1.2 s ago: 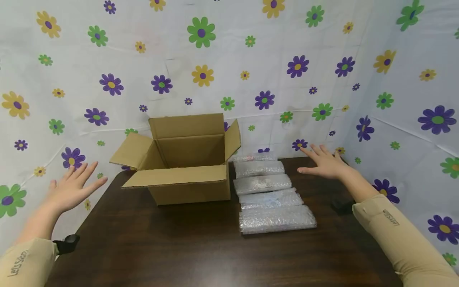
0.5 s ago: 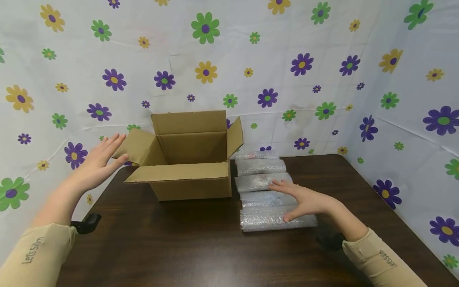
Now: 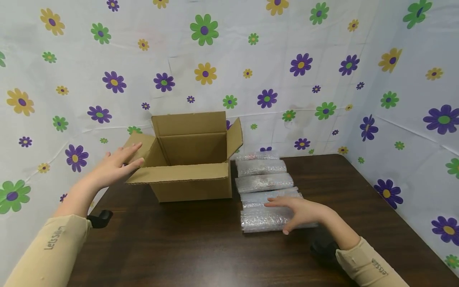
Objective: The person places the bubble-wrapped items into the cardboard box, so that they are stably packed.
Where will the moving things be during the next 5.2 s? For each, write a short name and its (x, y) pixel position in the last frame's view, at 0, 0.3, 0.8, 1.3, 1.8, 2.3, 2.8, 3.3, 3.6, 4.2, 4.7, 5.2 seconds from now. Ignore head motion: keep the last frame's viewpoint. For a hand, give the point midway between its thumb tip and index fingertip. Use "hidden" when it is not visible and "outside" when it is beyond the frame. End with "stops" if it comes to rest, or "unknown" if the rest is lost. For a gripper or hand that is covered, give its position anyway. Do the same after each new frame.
large bubble-wrapped item: (278, 219) (278, 219) (278, 219) (279, 219) (277, 213) (277, 204) (273, 195) (274, 181) (270, 176) (239, 164) (205, 153) (192, 148)
left hand: (138, 152) (147, 159) stops
right hand: (274, 221) (277, 223) (277, 222) (277, 221) (275, 216) (276, 208) (273, 196) (274, 184) (270, 178) (239, 164) (206, 152) (188, 147)

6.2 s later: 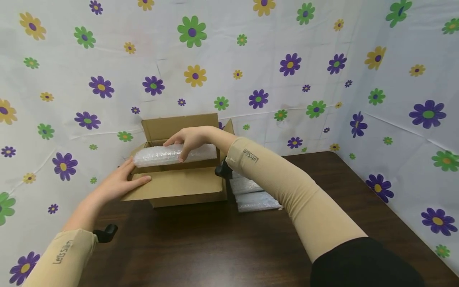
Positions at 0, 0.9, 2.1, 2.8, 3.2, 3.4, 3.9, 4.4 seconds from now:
large bubble-wrapped item: (176, 155) (179, 157) (183, 163) hidden hidden hidden hidden hidden
right hand: (168, 154) (173, 156) (173, 159) (174, 155) (186, 143) (198, 133) (239, 138) (252, 173)

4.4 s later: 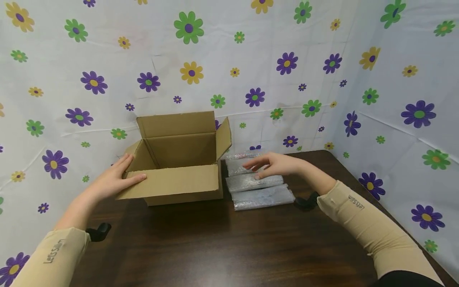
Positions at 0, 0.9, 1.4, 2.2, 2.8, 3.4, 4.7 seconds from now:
bluish bubble-wrapped item: (263, 198) (263, 198) (263, 197) (263, 199) (263, 197) (264, 195) (268, 177)
right hand: (249, 172) (258, 198) (257, 202) (258, 204) (258, 203) (258, 200) (262, 180)

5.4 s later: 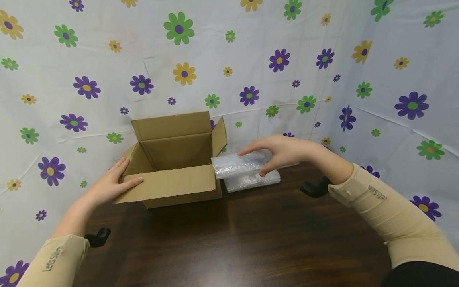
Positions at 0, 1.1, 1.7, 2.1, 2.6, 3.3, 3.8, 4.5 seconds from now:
bluish bubble-wrapped item: (252, 163) (192, 136) (176, 136) (173, 137) (171, 138) (172, 140) (170, 139) (174, 142)
right hand: (248, 165) (189, 137) (168, 137) (165, 139) (163, 139) (165, 139) (163, 140) (167, 143)

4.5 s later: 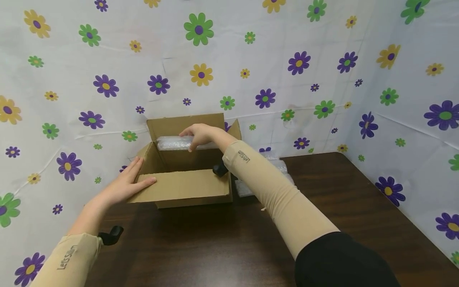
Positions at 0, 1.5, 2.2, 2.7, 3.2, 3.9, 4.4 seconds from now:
bluish bubble-wrapped item: (189, 143) (198, 167) stops
grayish bubble-wrapped item: (245, 188) (245, 188) (245, 188) (245, 188) (245, 188) (265, 186) (265, 185)
right hand: (182, 143) (187, 136) (248, 149) (261, 171) (265, 180) (261, 186) (261, 187)

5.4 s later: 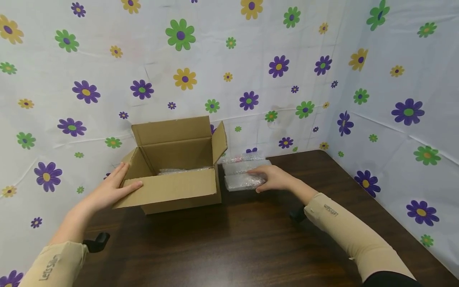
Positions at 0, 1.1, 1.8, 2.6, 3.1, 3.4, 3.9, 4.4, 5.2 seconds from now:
grayish bubble-wrapped item: (252, 180) (257, 176) (257, 173) (253, 171) (246, 168) (239, 162) (212, 149) (187, 143) (175, 134)
right hand: (252, 183) (257, 179) (258, 177) (255, 174) (249, 168) (243, 161) (216, 147) (189, 141) (173, 133)

